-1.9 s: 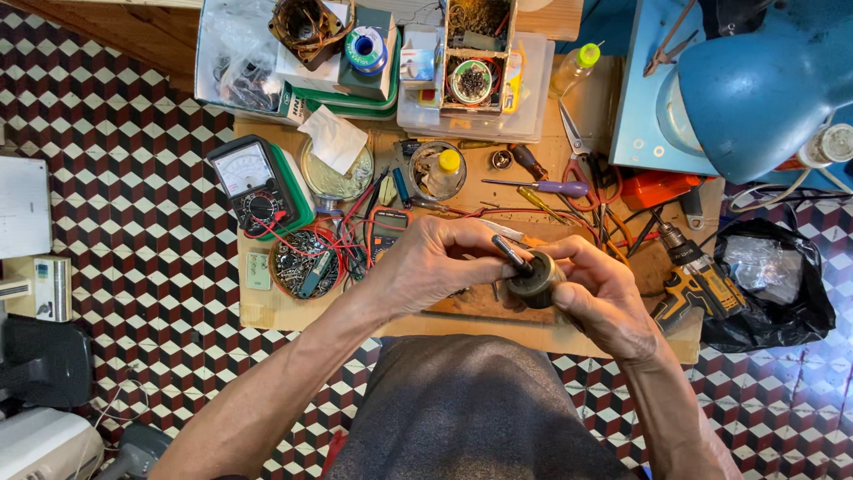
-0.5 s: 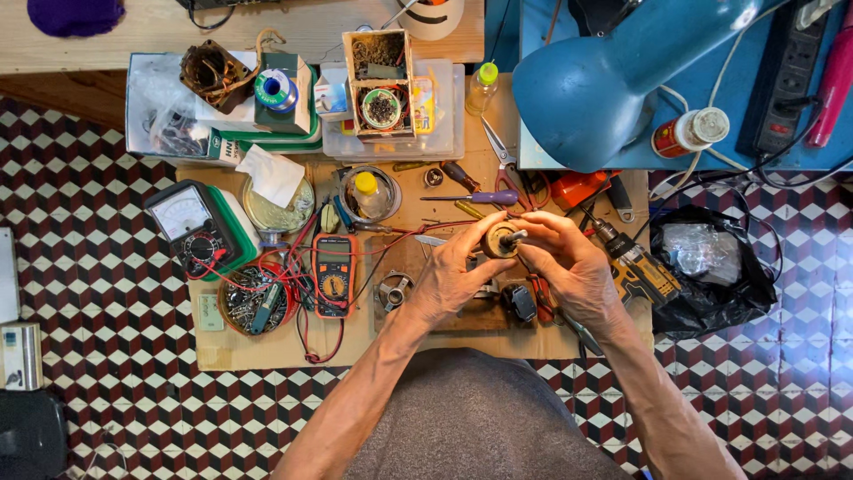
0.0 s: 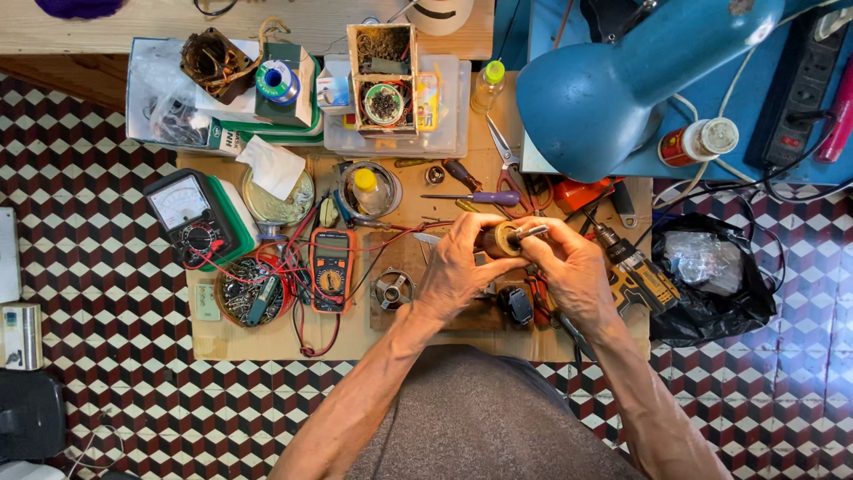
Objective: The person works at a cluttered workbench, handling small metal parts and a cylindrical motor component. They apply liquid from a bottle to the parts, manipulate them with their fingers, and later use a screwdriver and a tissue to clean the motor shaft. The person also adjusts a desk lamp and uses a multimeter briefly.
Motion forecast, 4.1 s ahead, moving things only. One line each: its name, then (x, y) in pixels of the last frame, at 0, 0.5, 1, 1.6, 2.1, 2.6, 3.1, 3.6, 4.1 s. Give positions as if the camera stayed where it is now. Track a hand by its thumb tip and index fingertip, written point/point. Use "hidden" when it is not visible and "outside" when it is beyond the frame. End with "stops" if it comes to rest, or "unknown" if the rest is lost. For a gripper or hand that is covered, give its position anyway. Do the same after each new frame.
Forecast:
metal motor rotor with shaft: (503, 240) (506, 222) (509, 229) (502, 240) (466, 252) (475, 253) (487, 241) (490, 255) (489, 252)
small stained tissue wad: hidden hidden hidden (517, 242) (536, 248) (484, 248) hidden hidden hidden
left hand: (521, 262)/(500, 221) (516, 246)/(507, 191) (518, 245)/(507, 205) (515, 255)/(500, 218) (454, 232)/(466, 238) (458, 232)/(485, 246) (462, 231)/(500, 244) (490, 279)/(486, 233) (487, 270)/(484, 230)
right hand: (527, 240)/(519, 234) (531, 222)/(524, 217) (528, 228)/(523, 217) (529, 248)/(517, 239) (546, 250)/(536, 245) (490, 250)/(494, 246) (484, 263)/(500, 230) (489, 268)/(494, 241) (485, 262)/(497, 237)

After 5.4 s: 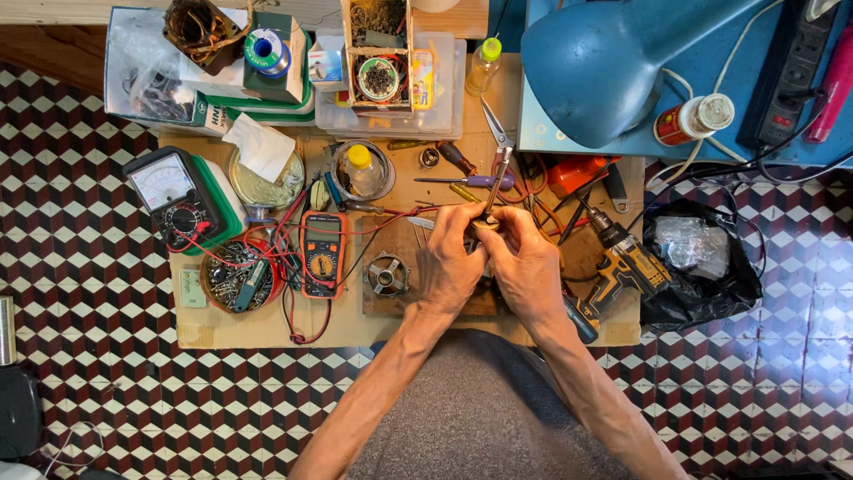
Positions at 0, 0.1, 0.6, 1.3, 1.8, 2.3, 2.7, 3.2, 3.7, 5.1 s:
metal motor rotor with shaft: (481, 228) (483, 230) (488, 226) (473, 229) (389, 245) (227, 269) (204, 267) (209, 269) (212, 273) (315, 246)
small stained tissue wad: hidden hidden hidden hidden hidden hidden hidden (294, 183) (284, 193) (350, 228)
left hand: (488, 235)/(481, 205) (493, 236)/(481, 210) (487, 240)/(488, 198) (478, 248)/(475, 197) (397, 262)/(381, 226) (248, 264)/(222, 251) (212, 264)/(200, 247) (215, 268)/(206, 250) (217, 273)/(211, 254) (325, 265)/(293, 214)
right hand: (481, 232)/(493, 216) (477, 236)/(492, 219) (487, 233)/(497, 208) (475, 240)/(481, 217) (392, 251)/(396, 238) (283, 208)/(291, 208) (297, 181)/(285, 163) (295, 181)/(294, 186) (291, 185)/(290, 188) (358, 227)/(355, 215)

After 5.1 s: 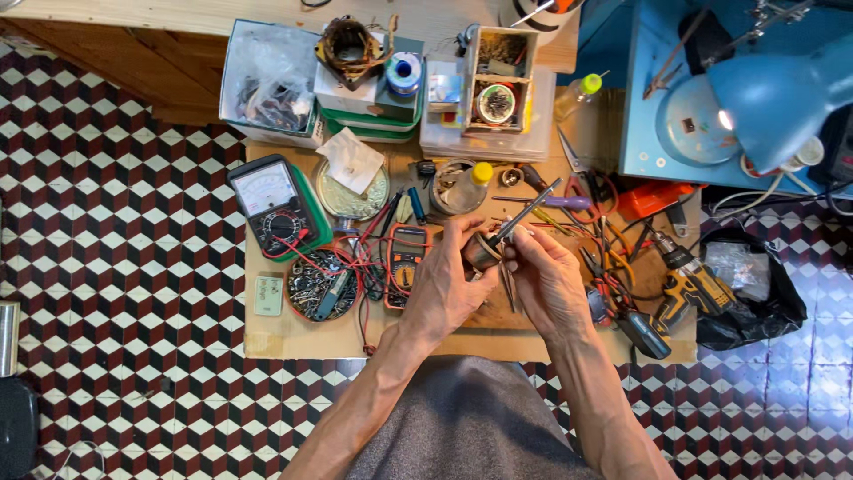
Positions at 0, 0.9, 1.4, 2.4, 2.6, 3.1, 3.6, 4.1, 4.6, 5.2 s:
metal motor rotor with shaft: (482, 251) (606, 290) (610, 284) (586, 282) (590, 281) (584, 277) (586, 252) (411, 312) (347, 288) (325, 270)
white tissue sheet: (350, 160) (350, 160) (350, 160) (350, 160) (350, 160) (350, 160) (350, 160) (350, 160) (350, 160) (371, 167)
small stained tissue wad: (512, 236) (636, 265) (633, 260) (622, 252) (628, 247) (628, 249) (629, 250) (433, 240) (371, 180) hidden
left hand: (499, 268)/(475, 219) (603, 264)/(626, 282) (653, 314)/(621, 253) (620, 307)/(579, 239) (621, 307)/(591, 241) (605, 280)/(558, 230) (594, 255)/(558, 226) (416, 314)/(381, 293) (340, 287)/(326, 272) (313, 266)/(309, 259)
right hand: (524, 235)/(515, 224) (640, 277)/(622, 268) (630, 269)/(620, 264) (620, 262)/(613, 257) (629, 254)/(620, 252) (640, 253)/(618, 243) (646, 255)/(624, 245) (437, 237)/(436, 232) (371, 180)/(372, 172) (397, 165)/(404, 159)

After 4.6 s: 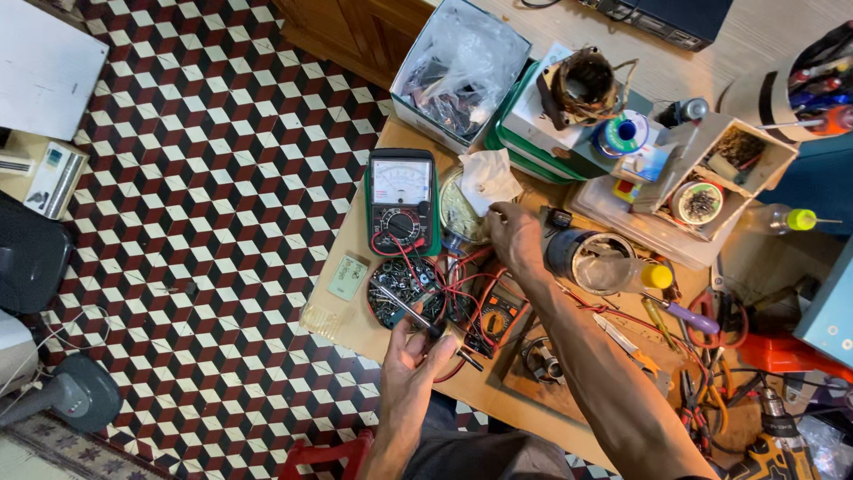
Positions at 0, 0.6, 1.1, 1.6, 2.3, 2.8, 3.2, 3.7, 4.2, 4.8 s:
metal motor rotor with shaft: (448, 337) (432, 307) (449, 318) (429, 279) (476, 267) (462, 271) (412, 295) (496, 322) (638, 441) outside
white tissue sheet: (488, 179) (498, 201) (487, 194) (489, 203) (530, 241) (510, 250) (451, 291) (556, 320) (687, 412) (736, 465)
crumpled white tissue piece: hidden hidden hidden hidden hidden hidden (538, 184) (479, 221) stops
left hand: (448, 339)/(427, 304) (428, 304)/(414, 281) (444, 315)/(434, 287) (454, 275)/(438, 247) (498, 267)/(510, 211) (502, 286)/(471, 216) (447, 295)/(428, 257) (539, 335)/(515, 254) (660, 472)/(670, 384) outside
right hand: (492, 214)/(495, 206) (524, 211)/(532, 207) (501, 199)/(500, 175) (509, 209)/(517, 207) (556, 219)/(542, 208) (538, 201)/(539, 187) (534, 206)/(541, 188) (585, 311)/(573, 295) (720, 424)/(696, 391) (735, 478)/(710, 457)

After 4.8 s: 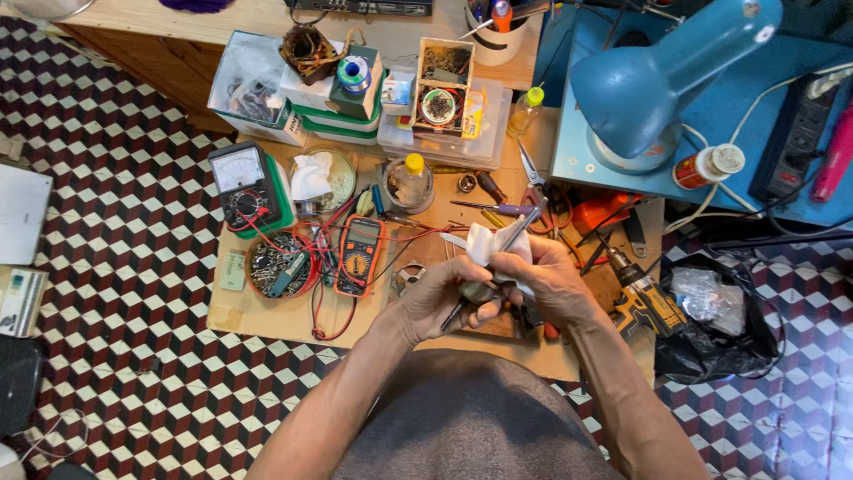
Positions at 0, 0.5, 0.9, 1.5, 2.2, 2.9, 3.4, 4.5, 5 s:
metal motor rotor with shaft: (478, 283) (477, 269) (494, 280) (474, 285) (466, 264) (467, 262) (473, 263) (503, 218) (502, 209)
white tissue sheet: (496, 249) (511, 251) (516, 263) (501, 269) (523, 248) (518, 251) (502, 255) (533, 215) (531, 208)
left hand: (479, 268)/(508, 273) (464, 245)/(496, 264) (489, 256)/(513, 258) (470, 253)/(495, 274) (489, 293)/(466, 205) (488, 288)/(462, 199) (485, 264)/(463, 207) (491, 197)/(503, 203) (490, 190)/(503, 196)
right hand: (499, 259)/(492, 259) (535, 252)/(504, 244) (517, 263)/(506, 261) (500, 268)/(494, 267) (520, 250)/(512, 243) (528, 251)/(519, 238) (511, 258)/(498, 248) (548, 217)/(527, 204) (546, 210)/(527, 200)

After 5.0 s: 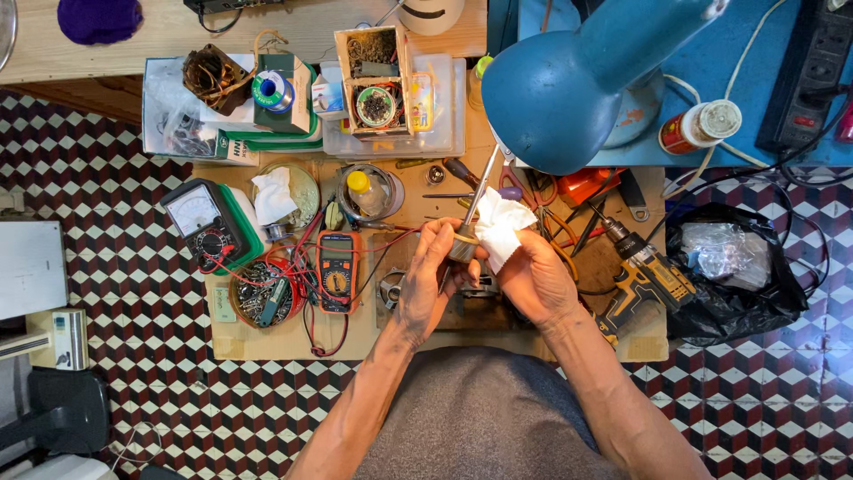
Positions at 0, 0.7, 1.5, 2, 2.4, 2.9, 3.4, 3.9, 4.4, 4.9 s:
metal motor rotor with shaft: (461, 247) (467, 262) (461, 270) (435, 274) (433, 276) (427, 260) (441, 270) (450, 276) (451, 287) (441, 277)
white tissue sheet: (501, 225) (505, 234) (508, 241) (495, 255) (497, 253) (506, 267) (482, 287) (481, 297) (474, 322) (474, 300)
left hand: (441, 230)/(461, 227) (465, 253)/(469, 241) (449, 254)/(460, 242) (416, 266)/(437, 246) (412, 277)/(433, 250) (410, 271)/(435, 252) (437, 282)/(436, 251) (448, 282)/(448, 263) (435, 306)/(452, 266) (436, 293)/(448, 255)
right hand: (517, 227)/(496, 214) (521, 235)/(499, 218) (522, 248)/(504, 226) (517, 263)/(492, 237) (514, 264)/(496, 237) (521, 269)/(501, 244) (504, 277)/(483, 271) (466, 303)/(476, 289) (489, 298)/(470, 280) (469, 306)/(471, 294)

